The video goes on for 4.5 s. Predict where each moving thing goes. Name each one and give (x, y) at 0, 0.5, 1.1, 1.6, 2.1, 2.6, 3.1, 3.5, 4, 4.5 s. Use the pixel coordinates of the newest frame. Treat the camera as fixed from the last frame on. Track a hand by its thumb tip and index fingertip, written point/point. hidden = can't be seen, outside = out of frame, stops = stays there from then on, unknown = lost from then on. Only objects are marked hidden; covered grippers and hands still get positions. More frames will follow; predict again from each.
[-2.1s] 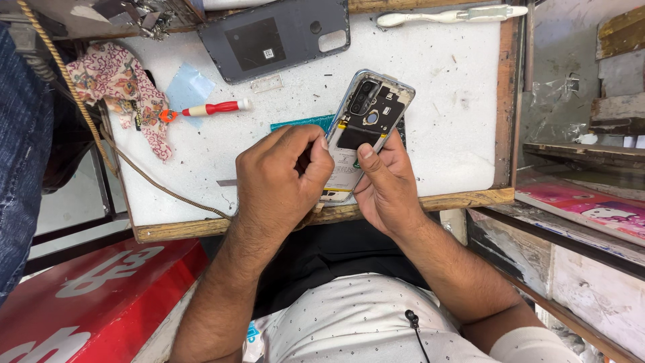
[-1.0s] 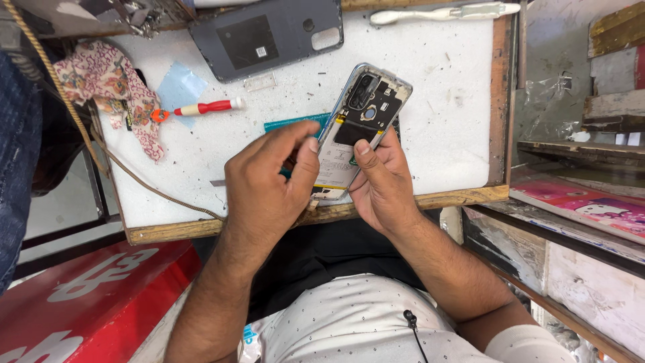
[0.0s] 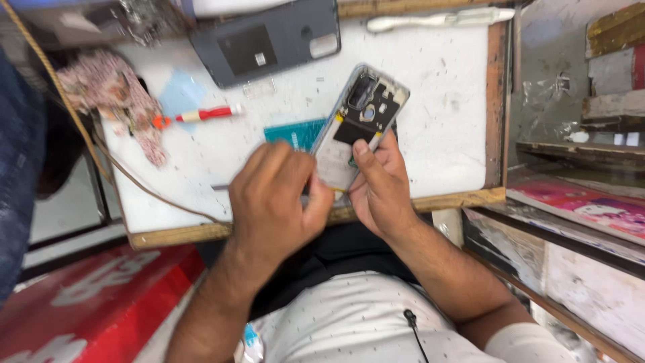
smartphone with exposed back: (356, 132) (349, 141) (351, 142) (357, 142) (351, 143) (286, 118) (315, 130) (282, 96) (286, 98) (289, 101)
left hand: (312, 177)/(308, 175) (249, 194)/(245, 187) (292, 197)/(286, 191) (282, 193)/(275, 205) (327, 184)/(319, 143) (286, 159)/(269, 135) (317, 174)/(310, 140) (307, 138)/(296, 93) (307, 140)/(298, 106) (310, 146)/(299, 109)
right hand: (362, 148)/(355, 126) (360, 151)/(352, 124) (359, 153)/(355, 126) (369, 154)/(361, 128) (361, 153)/(353, 130) (344, 196)/(345, 147) (344, 187)/(347, 145) (346, 153)/(342, 115) (346, 151)/(340, 120) (348, 157)/(344, 127)

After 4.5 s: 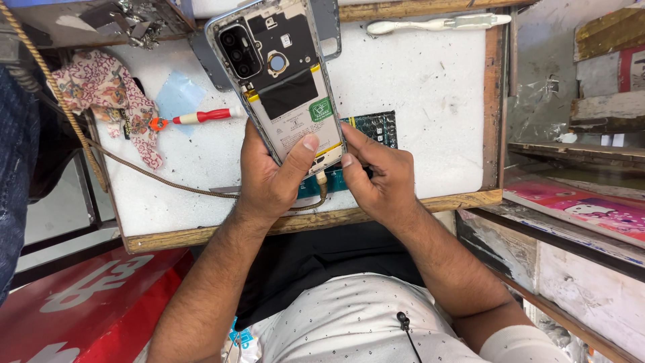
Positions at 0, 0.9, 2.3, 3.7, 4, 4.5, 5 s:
smartphone with exposed back: (288, 98) (308, 108) (286, 102) (303, 120) (304, 119) (294, 104) (309, 112)
left hand: (310, 143)/(298, 106) (317, 154)/(314, 113) (308, 143)/(309, 108) (319, 155)/(319, 121) (321, 156)/(320, 122) (315, 143)/(311, 113) (318, 140)/(309, 110)
right hand: (348, 155)/(343, 124) (354, 155)/(343, 145) (356, 153)/(339, 134) (355, 160)/(339, 138) (354, 160)/(342, 140) (354, 151)/(353, 127) (336, 131)/(343, 124)

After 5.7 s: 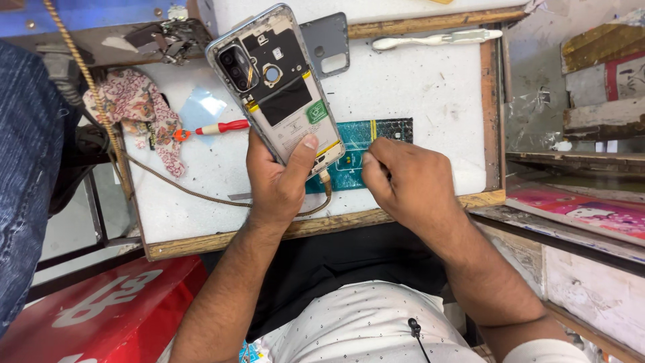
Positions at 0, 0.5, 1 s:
smartphone with exposed back: (285, 104) (311, 119) (282, 103)
left hand: (310, 141)/(297, 110) (324, 149)/(313, 124) (311, 140)/(297, 113)
right hand: (368, 155)/(371, 158) (346, 144)/(351, 135) (362, 164)/(368, 166)

